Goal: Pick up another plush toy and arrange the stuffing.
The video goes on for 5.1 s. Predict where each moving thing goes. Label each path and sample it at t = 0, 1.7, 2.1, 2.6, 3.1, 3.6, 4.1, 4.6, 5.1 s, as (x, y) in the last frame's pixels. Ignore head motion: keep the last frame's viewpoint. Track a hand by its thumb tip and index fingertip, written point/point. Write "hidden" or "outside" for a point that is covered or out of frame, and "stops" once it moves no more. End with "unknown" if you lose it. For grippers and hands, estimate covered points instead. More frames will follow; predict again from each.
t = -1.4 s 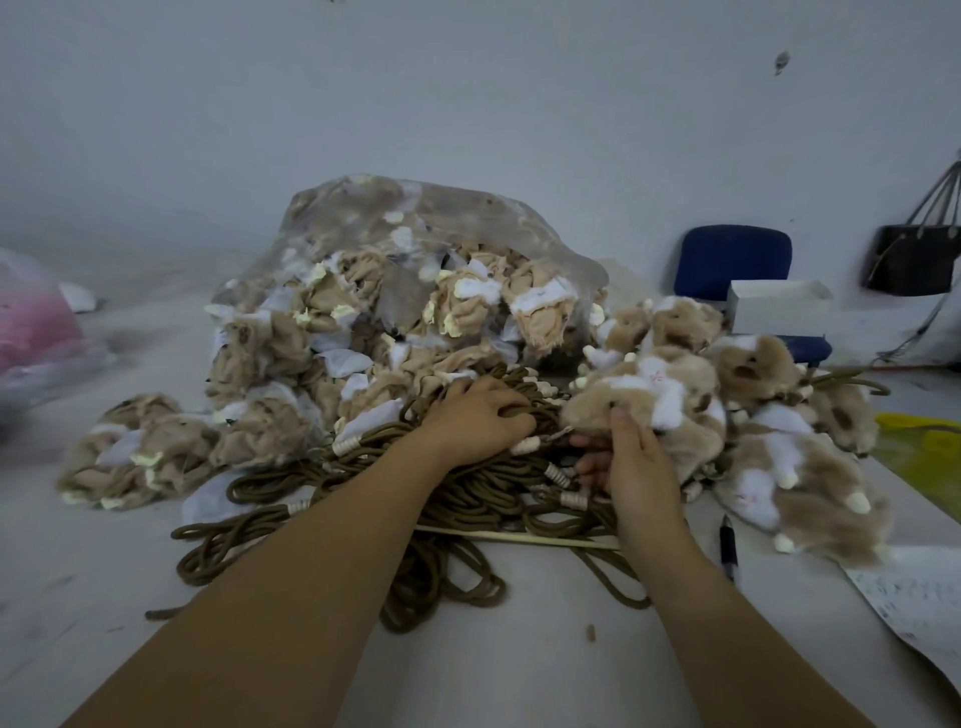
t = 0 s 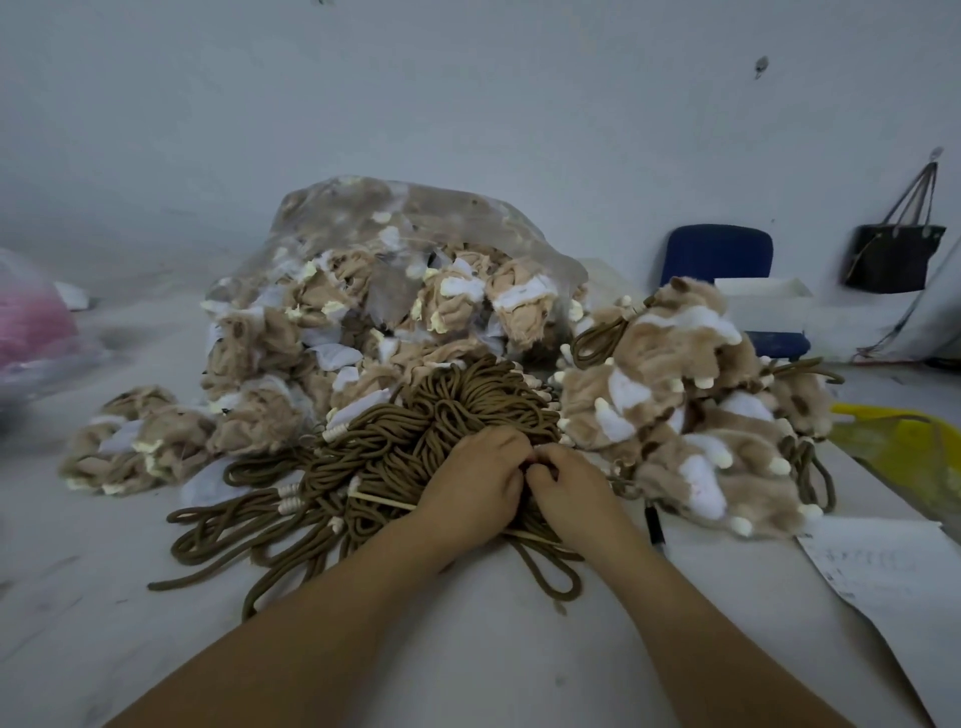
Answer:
inside-out tan and white plush toy: (451, 302) (451, 302) (451, 302) (457, 289) (447, 285) (493, 409) (483, 451) (500, 446) (524, 459)
bunch of furry brown and white plush toys: (673, 408) (633, 370) (636, 372) (635, 377) (635, 372) (623, 387) stops
bundle of brown rope loops: (428, 458) (341, 476) stops
left hand: (514, 467)/(533, 459) (661, 380)/(653, 355) (598, 379)/(608, 368) (486, 301)/(471, 259) (445, 299)/(440, 308) (494, 453)/(478, 467) (457, 440)/(464, 458) (470, 474)/(483, 430) (501, 484)/(501, 453)
right hand: (534, 462)/(523, 460) (604, 452)/(593, 450) (615, 413)/(632, 380) (606, 393)/(612, 367) (599, 387)/(579, 381) (525, 409)/(512, 379) (527, 413)/(501, 424) (531, 419)/(522, 411) (553, 424)/(548, 421)

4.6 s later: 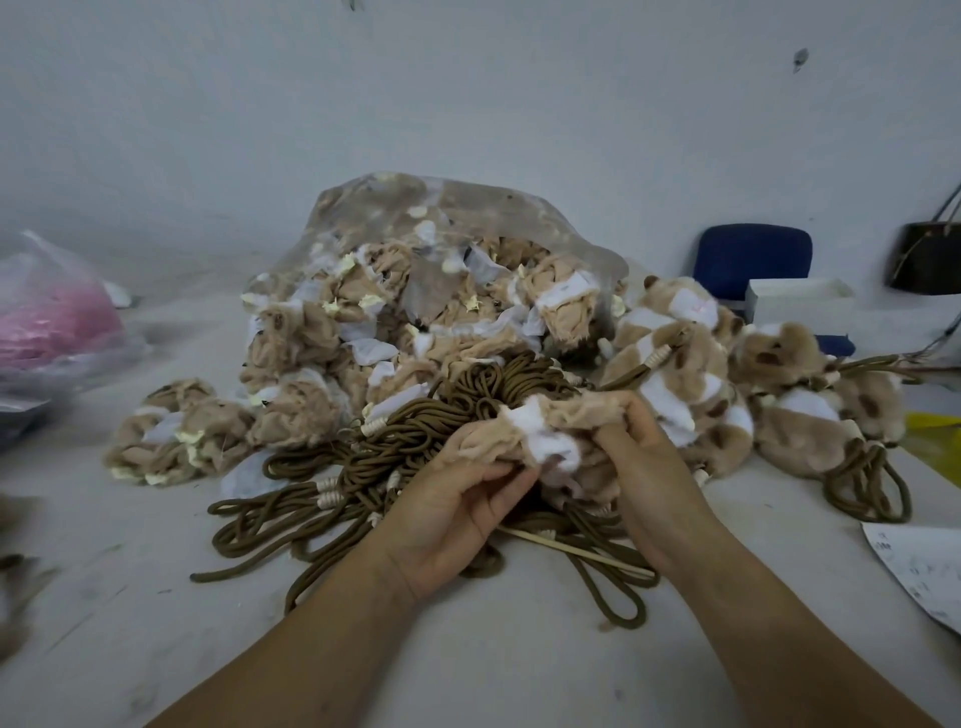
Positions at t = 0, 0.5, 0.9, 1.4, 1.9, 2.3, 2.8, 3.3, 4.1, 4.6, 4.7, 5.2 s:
inside-out tan and white plush toy: (547, 441) (573, 455) (549, 464) (529, 417) (534, 423) (516, 423) (529, 448) (503, 433) (537, 419) (552, 423) (550, 421) (539, 435)
left hand: (518, 469)/(529, 425) (551, 480)/(549, 449) (525, 451)/(537, 469) (499, 414)/(540, 433) (524, 445)/(507, 453) (490, 429)/(510, 420) (483, 420)/(526, 419) (455, 389)/(526, 403) (511, 456)/(549, 432) (474, 421)/(486, 404) (537, 436)/(527, 415) (489, 425)/(499, 438)
right hand: (580, 413)/(572, 405) (601, 420)/(601, 415) (575, 417)/(561, 393) (539, 430)/(545, 430) (551, 438)/(534, 413) (528, 458)/(546, 445) (548, 419)/(530, 429) (542, 460)/(526, 461) (596, 396)/(577, 412) (598, 396)/(581, 405) (584, 402)/(563, 410) (577, 404)/(556, 415)

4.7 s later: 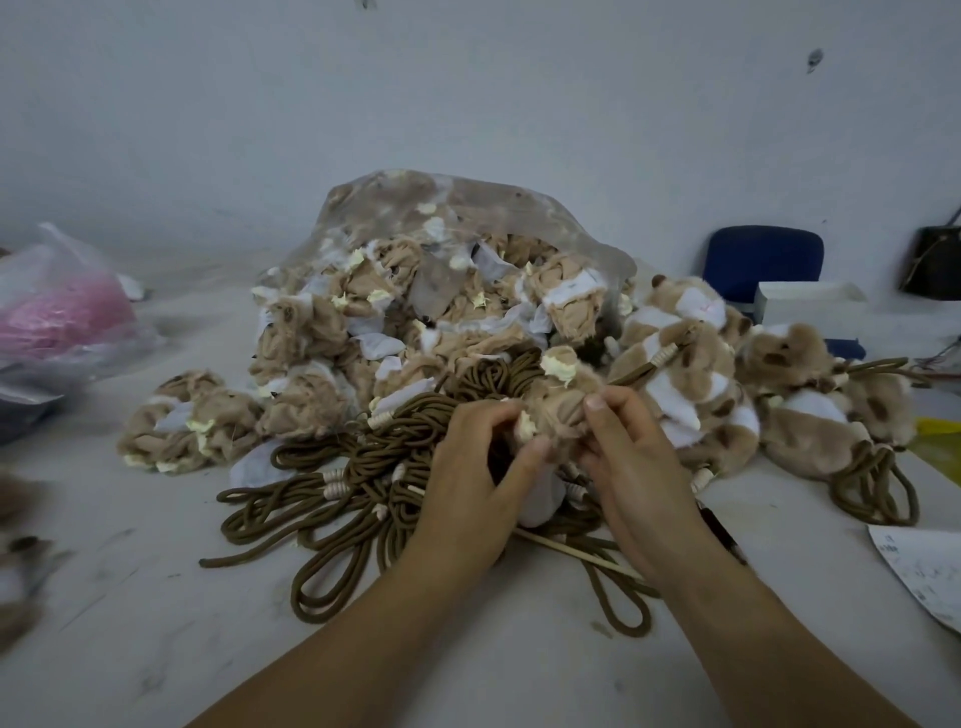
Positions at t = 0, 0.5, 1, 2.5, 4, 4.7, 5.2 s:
inside-out tan and white plush toy: (556, 416) (544, 429) (540, 439) (515, 432) (528, 409) (529, 427) (531, 435)
left hand: (542, 430)/(532, 410) (495, 418)/(504, 432) (563, 457)/(545, 435) (495, 407)/(526, 408) (506, 412)/(534, 405) (494, 402)/(525, 401) (564, 448)/(523, 369)
right hand: (589, 397)/(569, 406) (583, 400)/(561, 411) (566, 405)/(550, 421) (523, 443)/(550, 418) (551, 423)/(558, 432) (568, 408)/(571, 420) (572, 408)/(570, 443)

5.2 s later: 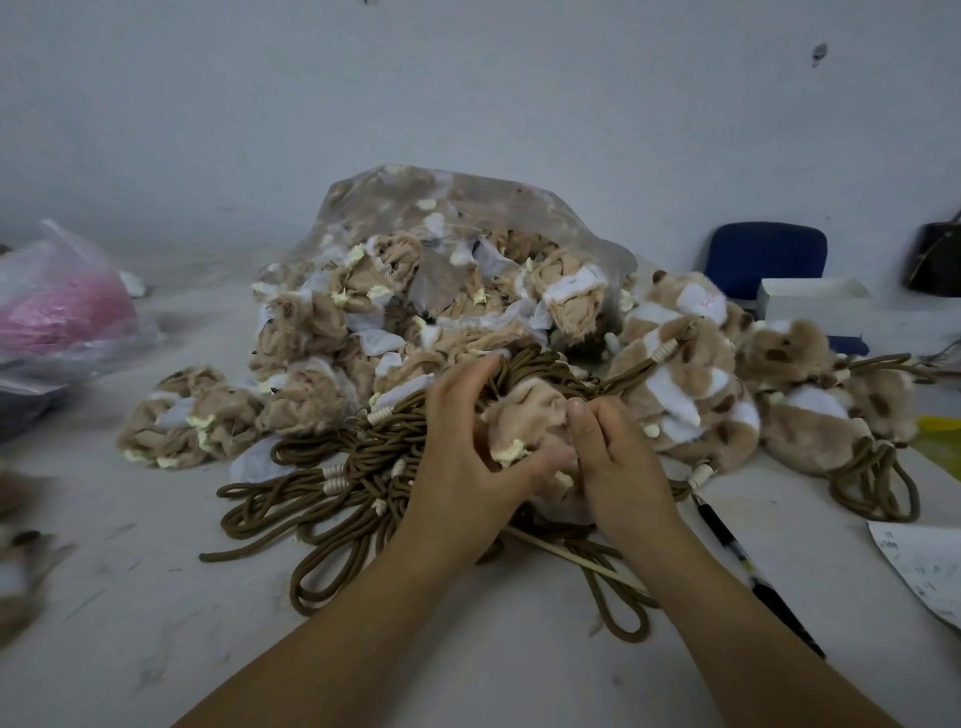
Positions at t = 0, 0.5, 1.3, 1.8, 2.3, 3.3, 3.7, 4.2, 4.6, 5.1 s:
inside-out tan and white plush toy: (530, 431) (508, 429) (532, 458) (529, 452) (506, 446) (536, 418) (530, 432) (537, 427) (541, 403) (550, 401)
left hand: (563, 443)/(522, 365) (488, 398)/(513, 411) (514, 402)/(529, 427) (515, 422)/(527, 445) (501, 410)/(514, 431) (517, 430)/(510, 450) (514, 420)/(535, 420) (524, 419)/(547, 421) (546, 461)/(561, 453) (501, 414)/(503, 379)
right hand: (571, 404)/(569, 438) (493, 458)/(523, 431) (558, 405)/(549, 428) (550, 417)/(548, 430) (517, 473)/(511, 467) (566, 408)/(558, 425) (549, 415)/(538, 433) (569, 397)/(553, 431) (573, 399)/(567, 435) (599, 408)/(566, 418)

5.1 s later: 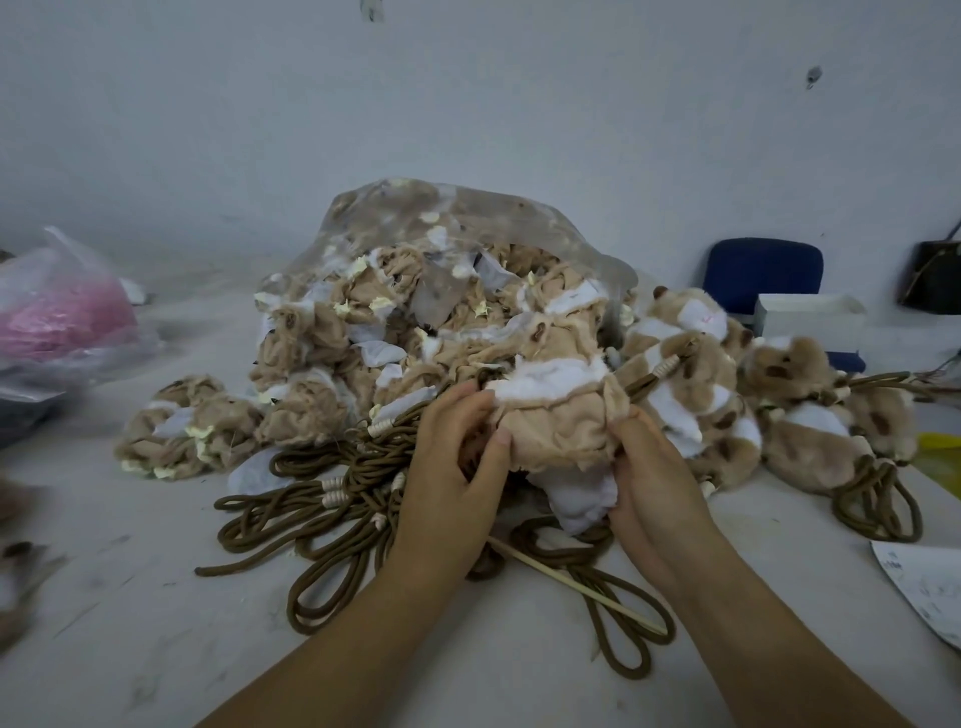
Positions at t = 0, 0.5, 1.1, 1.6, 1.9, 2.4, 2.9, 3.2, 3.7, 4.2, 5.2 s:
inside-out tan and white plush toy: (553, 416) (538, 415) (535, 437) (562, 443) (565, 431) (571, 427) (565, 443) (564, 435) (560, 431) (554, 434) (551, 438)
left hand: (504, 429)/(506, 394) (512, 432)/(521, 437) (498, 418)/(511, 430) (552, 454)/(541, 440) (542, 463)/(531, 457) (533, 468)/(529, 465) (520, 442)/(520, 445) (561, 460)/(564, 440) (549, 457)/(543, 461) (531, 450)/(541, 477) (523, 437)/(538, 430)
right hand: (602, 423)/(568, 433) (583, 414)/(570, 413) (592, 416)/(595, 419) (589, 405)/(549, 418) (606, 400)/(555, 402) (617, 400)/(562, 396) (601, 397)/(551, 399) (597, 399)/(555, 395) (583, 404)/(557, 399) (583, 407)/(563, 410) (575, 413)/(561, 444)

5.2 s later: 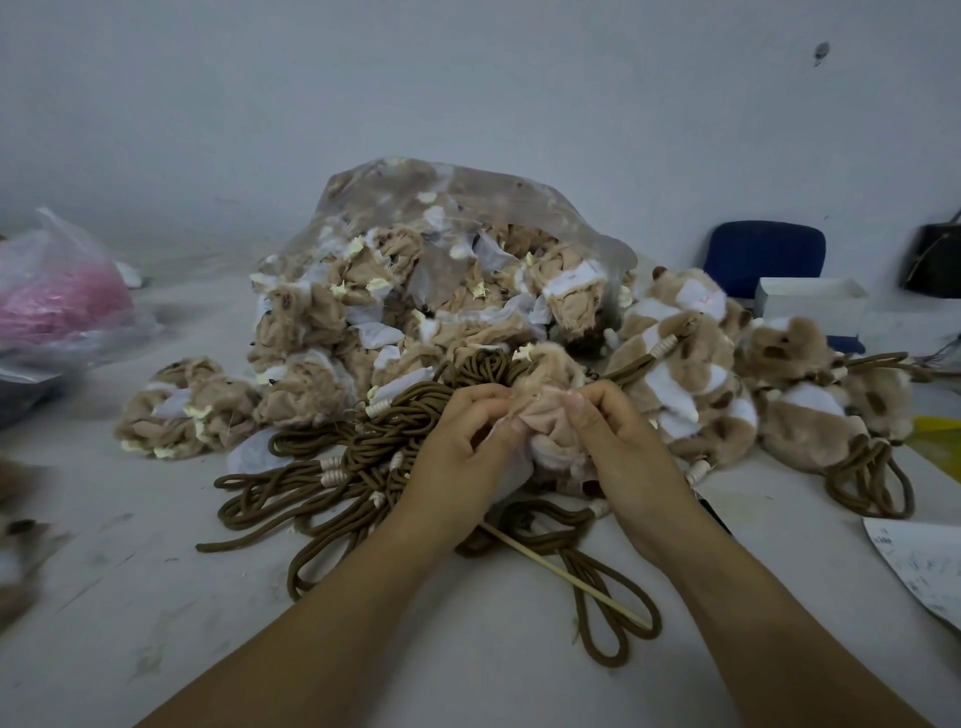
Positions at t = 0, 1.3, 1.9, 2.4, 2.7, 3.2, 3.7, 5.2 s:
inside-out tan and white plush toy: (547, 416) (561, 410) (544, 414) (535, 421) (538, 420) (526, 425) (503, 422) (523, 438)
left hand: (519, 415)/(534, 408) (522, 411)/(531, 423) (528, 425)/(520, 431) (507, 411)/(527, 418) (526, 425)/(528, 416) (536, 421)/(513, 423) (517, 420)/(537, 411) (513, 403)/(542, 407)
right hand: (570, 390)/(556, 422) (589, 404)/(549, 387) (538, 415)/(527, 406) (537, 422)/(532, 428) (560, 414)/(546, 422) (547, 420)/(543, 439) (524, 428)/(545, 460) (555, 406)/(559, 448)

